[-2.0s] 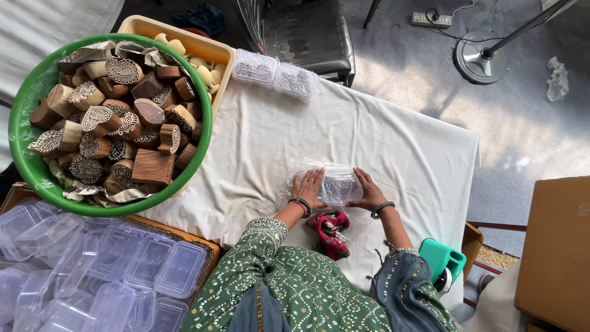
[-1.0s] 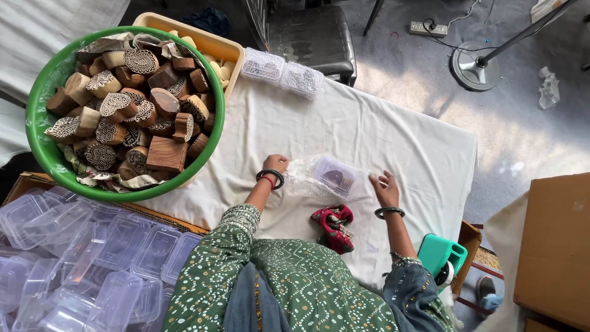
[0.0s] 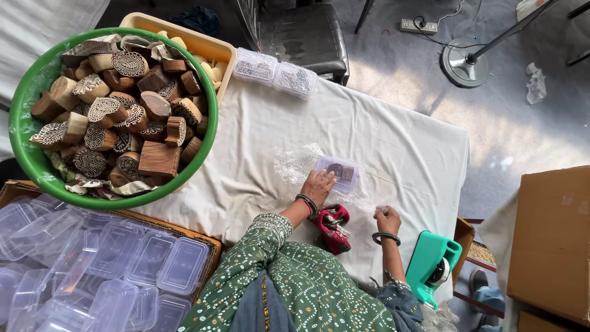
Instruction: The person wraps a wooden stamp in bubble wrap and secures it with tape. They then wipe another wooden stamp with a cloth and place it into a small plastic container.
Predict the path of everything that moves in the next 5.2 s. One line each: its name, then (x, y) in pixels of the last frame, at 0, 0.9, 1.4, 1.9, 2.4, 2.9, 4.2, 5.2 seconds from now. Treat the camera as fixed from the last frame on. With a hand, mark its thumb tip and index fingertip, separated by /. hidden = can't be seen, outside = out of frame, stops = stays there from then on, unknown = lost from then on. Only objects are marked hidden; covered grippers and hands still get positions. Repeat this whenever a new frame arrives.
left hand: (326, 187)/(335, 177) (330, 193)/(340, 177) (329, 189)/(343, 175) (329, 188)/(342, 174) (322, 149)/(318, 141) (327, 139)/(328, 139) (325, 144)/(324, 146) (338, 173)/(329, 153)
right hand: (382, 208)/(383, 206) (344, 179)/(344, 177) (362, 180)/(367, 176) (378, 192)/(379, 185) (338, 184)/(344, 166) (337, 185)/(343, 166) (339, 190)/(343, 156) (334, 192)/(344, 158)

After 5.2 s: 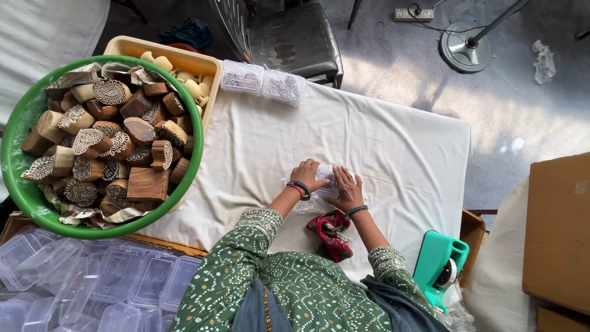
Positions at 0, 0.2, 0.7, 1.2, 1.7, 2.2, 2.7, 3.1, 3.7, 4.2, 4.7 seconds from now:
clear bubble wrap sheet: (321, 186) (324, 186) (322, 187) (320, 187) (323, 187) (326, 190) (324, 188) (324, 182) (332, 189) (332, 182) (327, 186)
left hand: (329, 182)/(319, 161) (327, 170)/(325, 169) (322, 206)/(325, 186) (307, 195)/(316, 185) (317, 206)/(331, 184) (315, 201)/(329, 182) (309, 223)/(328, 184) (320, 194)/(326, 186) (324, 189)/(323, 187) (324, 188)/(321, 186) (322, 182)/(319, 178)
right hand: (327, 202)/(334, 166) (325, 202)/(335, 166) (326, 203)/(328, 171) (324, 205)/(330, 172) (332, 209)/(334, 191) (334, 238)/(338, 227) (326, 211)/(327, 209) (331, 187)/(333, 186) (335, 213)/(349, 202) (342, 189)/(347, 189) (341, 189)/(334, 176)

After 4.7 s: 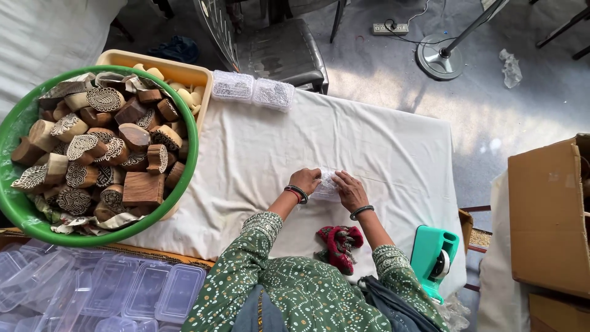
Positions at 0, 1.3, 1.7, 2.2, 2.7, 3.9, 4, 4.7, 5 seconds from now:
left hand: (321, 182)/(318, 178) (328, 181)/(327, 177) (327, 176)/(325, 171) (328, 192)/(321, 166) (326, 186)/(329, 179) (328, 182)/(327, 181) stops
right hand: (340, 188)/(333, 175) (341, 188)/(328, 177) (330, 188)/(335, 176) (329, 183)/(335, 179) (333, 182)/(336, 173) (342, 189)/(352, 181) (344, 187)/(353, 181) (343, 186)/(342, 181) (342, 185)/(350, 177)

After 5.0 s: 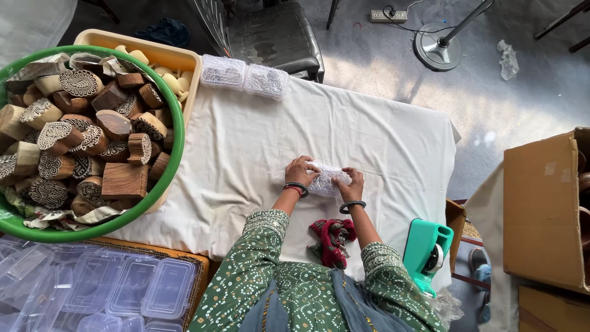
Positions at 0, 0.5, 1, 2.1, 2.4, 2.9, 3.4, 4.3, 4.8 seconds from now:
left hand: (319, 175)/(319, 172) (321, 172)/(319, 172) (320, 178)/(325, 169) (316, 198)/(323, 175) (310, 196)/(316, 174) (313, 199)/(322, 176) (310, 198)/(322, 177) (307, 192)/(324, 175) (307, 191)/(324, 175)
right hand: (333, 179)/(341, 171) (335, 181)/(333, 175) (328, 176)/(333, 175) (321, 195)/(327, 176) (392, 231)/(394, 227) (425, 284)/(420, 284) (424, 284)/(423, 284) (419, 301)/(420, 301) (418, 296)/(417, 295)

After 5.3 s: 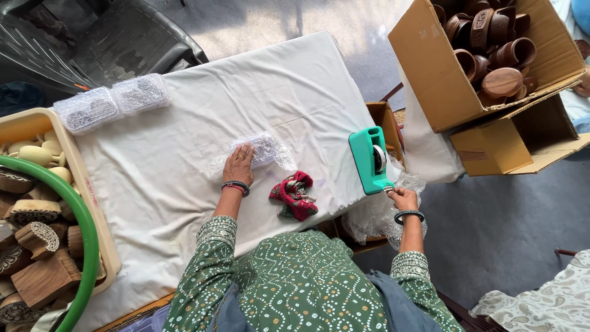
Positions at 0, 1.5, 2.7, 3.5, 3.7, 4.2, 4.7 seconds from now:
clear bubble wrap sheet: (255, 153) (241, 155) (246, 153) (251, 154) (248, 156) (245, 158) (238, 160)
left hand: (247, 169)/(253, 146) (249, 170)/(252, 147) (249, 176)/(253, 150) (237, 157)/(232, 149) (223, 169)/(219, 163) (226, 164)/(215, 172) (184, 183)/(182, 183)
right hand: (388, 191)/(389, 191) (255, 142)/(256, 142) (256, 149)/(273, 150) (267, 150)/(280, 140) (264, 149)/(275, 131) (241, 163)/(236, 155) (239, 173)/(229, 159)

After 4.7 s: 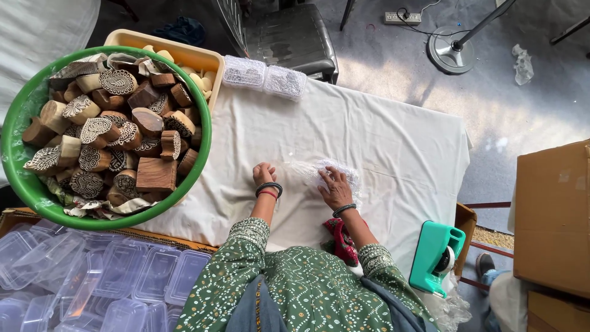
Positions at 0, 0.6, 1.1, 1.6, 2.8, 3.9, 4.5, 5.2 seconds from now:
clear bubble wrap sheet: (322, 176) (331, 174) (326, 177) (328, 179) (337, 177) stops
left hand: (266, 164)/(264, 163) (313, 172)/(309, 162) (279, 162)/(283, 159) (306, 163)/(300, 159) (316, 159)/(322, 158) (331, 177)/(330, 157) (332, 178)/(334, 160) (329, 183)/(338, 167)
right hand: (319, 188)/(319, 171) (320, 188)/(321, 172) (315, 180)/(317, 167) (317, 179)/(317, 168) (325, 171)/(332, 166) (342, 175)/(342, 174) (345, 184)/(344, 179) (346, 175)/(351, 181)

